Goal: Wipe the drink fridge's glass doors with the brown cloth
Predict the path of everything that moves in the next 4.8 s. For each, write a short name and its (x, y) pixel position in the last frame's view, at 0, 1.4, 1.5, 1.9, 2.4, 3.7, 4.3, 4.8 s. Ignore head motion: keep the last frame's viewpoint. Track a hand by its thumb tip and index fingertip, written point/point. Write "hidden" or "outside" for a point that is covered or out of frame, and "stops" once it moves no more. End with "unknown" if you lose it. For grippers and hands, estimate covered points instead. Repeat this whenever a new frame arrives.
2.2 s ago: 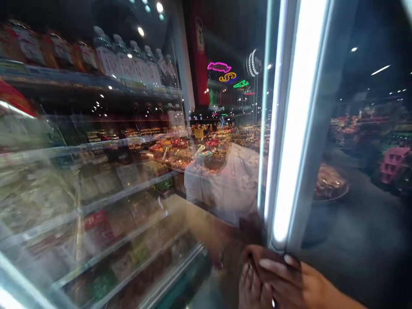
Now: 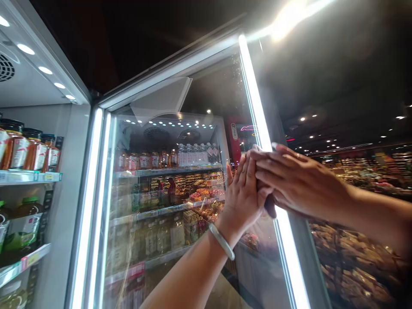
brown cloth: (264, 176) (217, 126) (211, 119) (215, 109) (197, 105) (127, 129) (112, 148) (97, 156)
glass fridge door: (183, 240) (169, 242) (172, 240) (181, 230) (179, 217) (150, 209) stops
left hand: (270, 181)/(254, 152) (198, 143)/(194, 127) (199, 140)/(196, 125) (199, 130)/(196, 113) (186, 126)/(185, 111) (126, 144)/(128, 134) (119, 150)/(122, 141) (103, 162)/(107, 155)
right hand: (265, 178)/(250, 167) (214, 142)/(213, 125) (211, 138)/(209, 122) (216, 123)/(214, 108) (197, 118)/(198, 106) (127, 139)/(134, 132) (114, 154)/(119, 148) (103, 159)/(106, 155)

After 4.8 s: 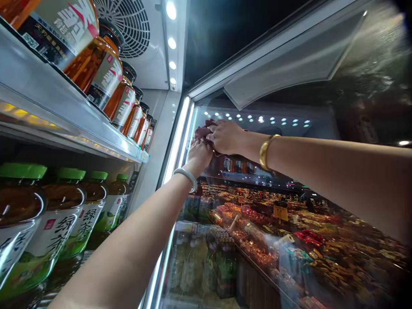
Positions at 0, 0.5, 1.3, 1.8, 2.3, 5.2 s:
brown cloth: (206, 134) (195, 153) (198, 189) (232, 202) (284, 222) hidden
glass fridge door: (280, 236) (264, 238) (281, 272) (297, 296) (316, 301) hidden
left hand: (209, 144)/(208, 136) (197, 159)/(193, 149) (198, 193)/(197, 181) (214, 215)/(214, 202) (257, 233)/(251, 204) unknown
right hand: (214, 139)/(213, 136) (199, 151)/(198, 151) (206, 194)/(203, 189) unknown

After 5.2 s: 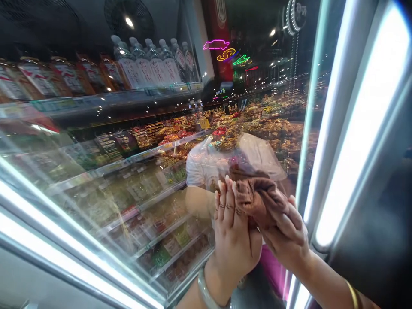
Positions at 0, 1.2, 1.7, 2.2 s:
brown cloth: (259, 199) hidden (186, 273) (159, 280)
glass fridge door: (187, 146) (186, 234) (175, 242) (161, 247)
left hand: (247, 224)/(241, 191) (202, 284)/(199, 277) (179, 281)/(173, 278) (161, 283)/(152, 277)

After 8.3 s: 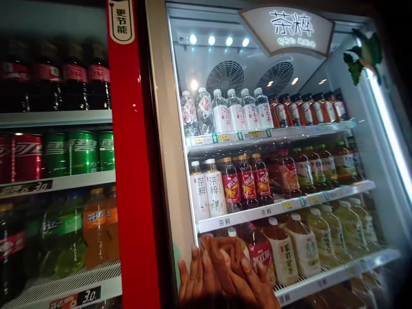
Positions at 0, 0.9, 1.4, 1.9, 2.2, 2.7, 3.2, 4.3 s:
brown cloth: (224, 256) (237, 193) (230, 181) (217, 157) (225, 136) (226, 123) (245, 115) (276, 113)
left hand: (220, 281)/(205, 262) (229, 184)/(214, 152) (216, 166)/(207, 139) (209, 138)/(193, 118) (211, 118)/(198, 99) (215, 101)/(204, 84) (235, 99)/(224, 82) (263, 111)/(260, 85)
right hand: (230, 284)/(215, 270) (237, 202)/(225, 189) (230, 185)/(216, 171) (217, 159)/(203, 143) (218, 137)/(210, 124) (222, 120)/(213, 104) (242, 114)/(231, 104) (276, 111)/(268, 98)

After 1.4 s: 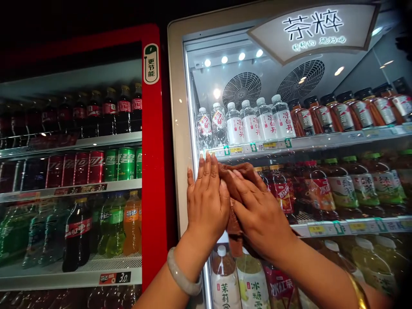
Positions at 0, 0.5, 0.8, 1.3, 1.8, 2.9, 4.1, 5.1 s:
brown cloth: (236, 196) (223, 172) (232, 151) (234, 138) (253, 128) (292, 123) (327, 110) (333, 123)
left hand: (221, 181)/(214, 155) (215, 154)/(203, 135) (218, 135)/(207, 117) (222, 119)/(213, 104) (242, 115)/(232, 98) (273, 124)/(270, 97) (318, 105)/(308, 87) (325, 101)/(320, 77)
right hand: (235, 200)/(222, 185) (223, 173)/(211, 159) (225, 152)/(218, 140) (229, 135)/(221, 121) (250, 129)/(239, 119) (290, 121)/(281, 108) (320, 107)/(310, 95) (325, 112)/(317, 98)

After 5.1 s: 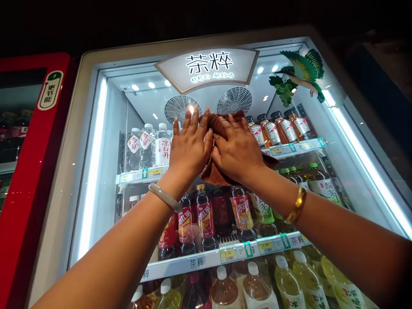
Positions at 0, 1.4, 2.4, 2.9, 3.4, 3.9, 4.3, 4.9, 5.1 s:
brown cloth: (227, 150) (288, 127) (341, 104) (364, 114) (356, 136) (366, 154) (363, 169) (382, 188) (345, 185)
left hand: (210, 132)/(206, 110) (272, 124)/(260, 105) (315, 122)/(304, 101) (335, 127)/(321, 106) (347, 135)/(332, 115) (355, 162)/(341, 136) (359, 179)/(340, 150) (346, 194)/(333, 163) (328, 198)/(315, 168)
right hand: (215, 142)/(213, 127) (281, 122)/(266, 109) (335, 111)/(325, 93) (350, 117)/(334, 103) (346, 143)/(340, 123) (353, 167)/(341, 150) (357, 186)/(343, 170) (365, 201)/(354, 180) (349, 198)/(330, 183)

